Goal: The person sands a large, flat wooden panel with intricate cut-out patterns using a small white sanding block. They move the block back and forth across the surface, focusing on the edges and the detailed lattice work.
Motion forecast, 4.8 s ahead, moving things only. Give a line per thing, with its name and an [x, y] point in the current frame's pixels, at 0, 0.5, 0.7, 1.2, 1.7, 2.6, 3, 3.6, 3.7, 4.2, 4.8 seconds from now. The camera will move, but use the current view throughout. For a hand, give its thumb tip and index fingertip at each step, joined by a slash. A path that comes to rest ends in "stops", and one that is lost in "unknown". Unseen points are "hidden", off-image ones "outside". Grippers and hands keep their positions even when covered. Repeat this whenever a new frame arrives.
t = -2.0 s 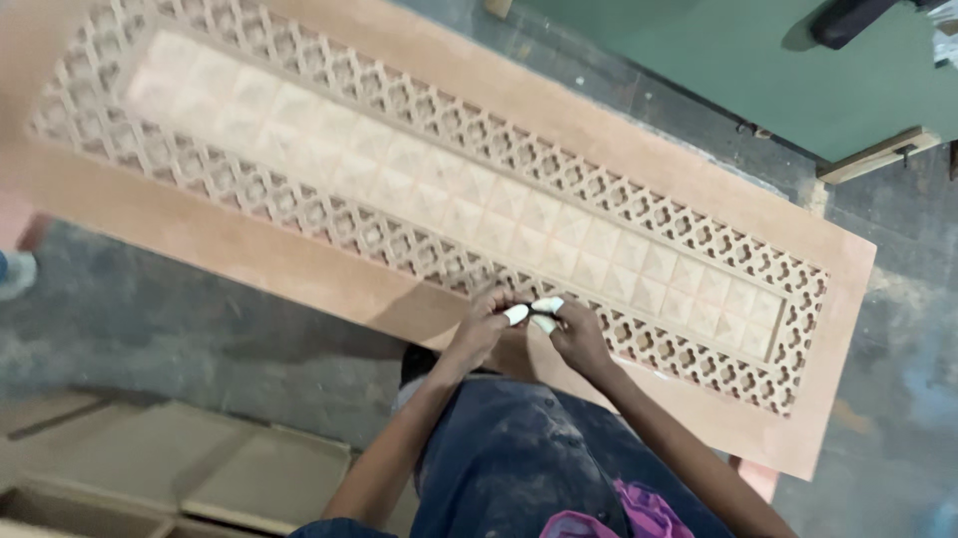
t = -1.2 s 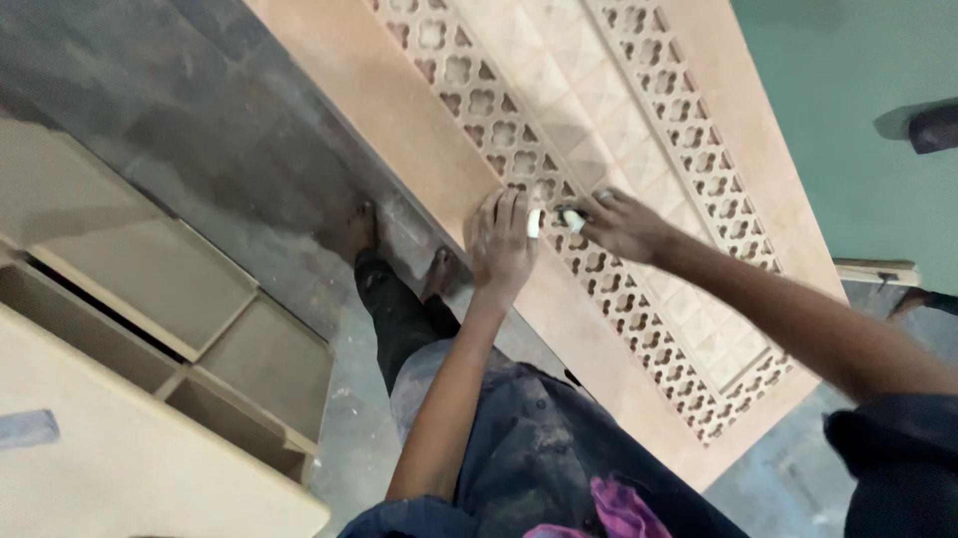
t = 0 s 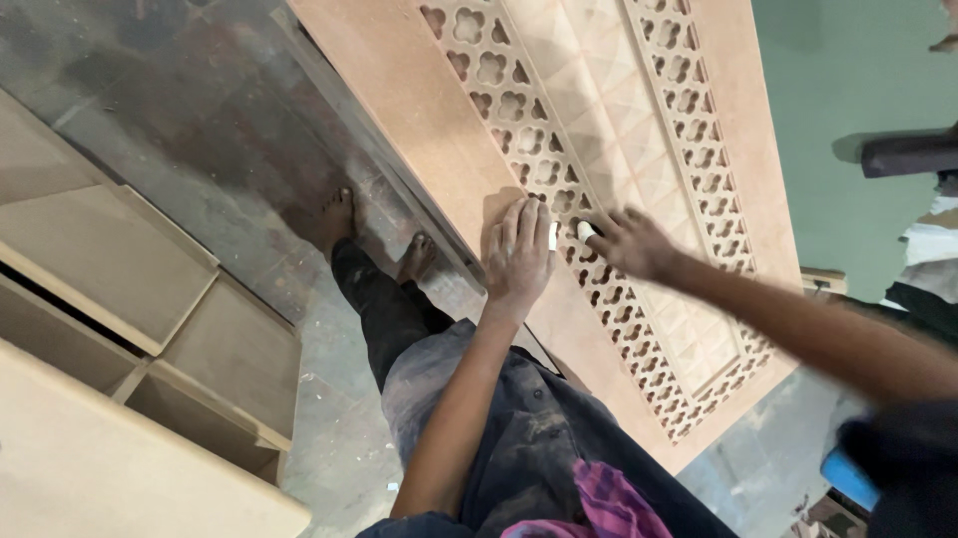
small folded piece of sandpaper: [582, 227] [578, 226] [582, 225] [583, 224] [604, 243] [584, 248] [582, 255] [584, 244] [598, 245] [591, 253] [587, 246]
left hand: [546, 239]/[541, 203] [553, 239]/[543, 203] [553, 236]/[545, 202] [551, 238]/[548, 204] [541, 232]/[539, 195] [546, 230]/[543, 197] [547, 223]/[543, 198] [548, 209]/[546, 190] stops
right hand: [599, 232]/[583, 221] [610, 234]/[610, 233] [594, 240]/[592, 228] [577, 241]/[584, 227] [612, 249]/[609, 242] [586, 249]/[582, 254] [591, 267]/[583, 261] [598, 267]/[590, 252] [615, 274]/[600, 258] [598, 270]/[597, 268] [599, 259]/[596, 249]

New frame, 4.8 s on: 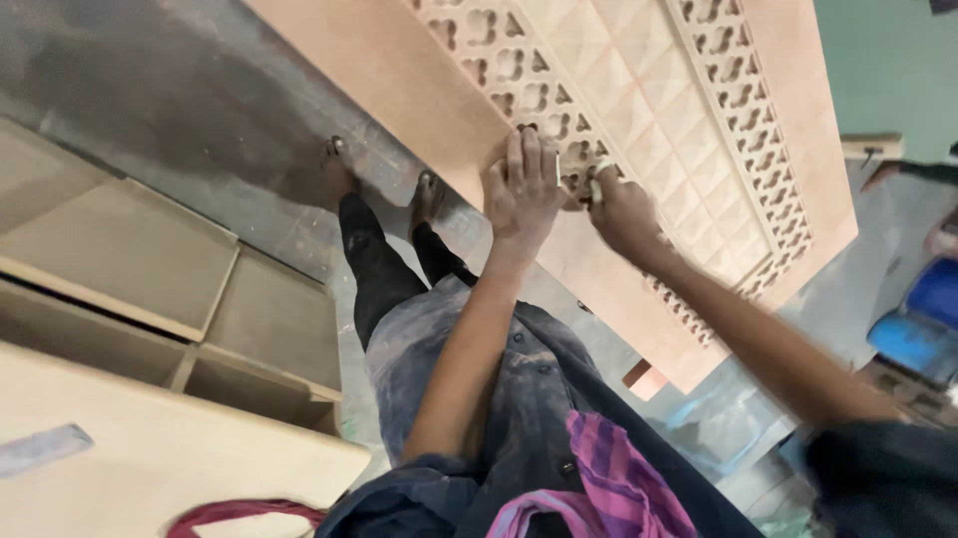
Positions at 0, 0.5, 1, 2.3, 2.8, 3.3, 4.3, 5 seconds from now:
small folded piece of sandpaper: [591, 179] [590, 194] [577, 214] [573, 224] [575, 219] [625, 259] [588, 251] [596, 252]
left hand: [547, 164]/[540, 143] [543, 171]/[542, 126] [547, 171]/[541, 126] [542, 168]/[542, 123] [545, 175]/[547, 128] [559, 176]/[552, 132] [553, 190]/[554, 144] [559, 192]/[558, 144]
right hand: [606, 191]/[601, 180] [594, 198]/[584, 203] [573, 225]/[571, 223] [570, 239]/[568, 230] [575, 246]/[569, 234] [625, 268]/[624, 258] [593, 269]/[593, 262] [604, 263]/[599, 254]

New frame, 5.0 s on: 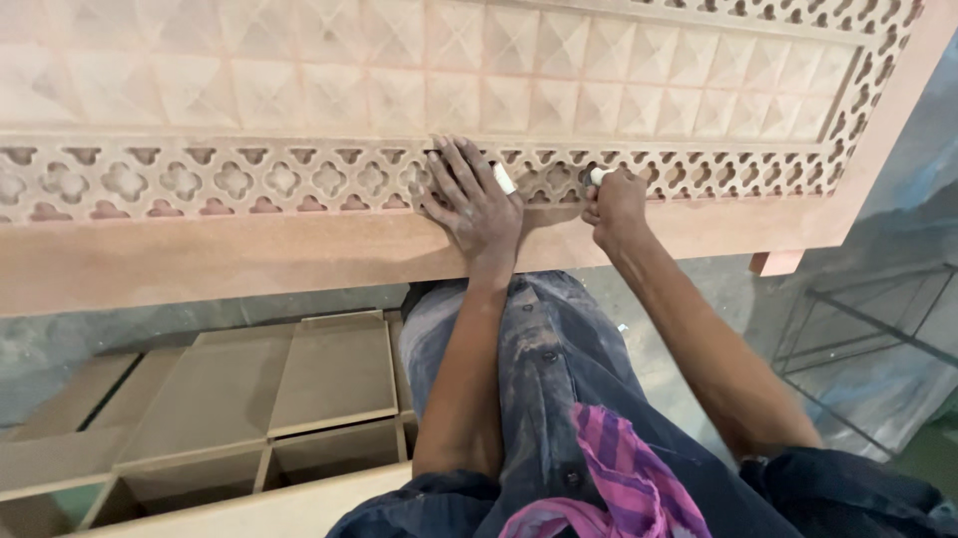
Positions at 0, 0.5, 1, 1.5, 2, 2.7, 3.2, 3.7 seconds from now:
small folded piece of sandpaper: [591, 176] [582, 160] [583, 164] [589, 175] [581, 185] [581, 161] [592, 173] [616, 213]
left hand: [495, 173]/[458, 139] [501, 171]/[461, 136] [501, 168]/[461, 129] [496, 168]/[461, 135] [502, 182]/[462, 148] [518, 177]/[474, 129] [488, 151]/[450, 117] [610, 232]/[617, 207]
right hand: [605, 182]/[595, 177] [597, 179]/[590, 181] [596, 174]/[592, 165] [610, 197]/[596, 189] [594, 177]/[588, 178] [587, 172]/[582, 159] [606, 185]/[586, 175] [613, 216]/[607, 216]

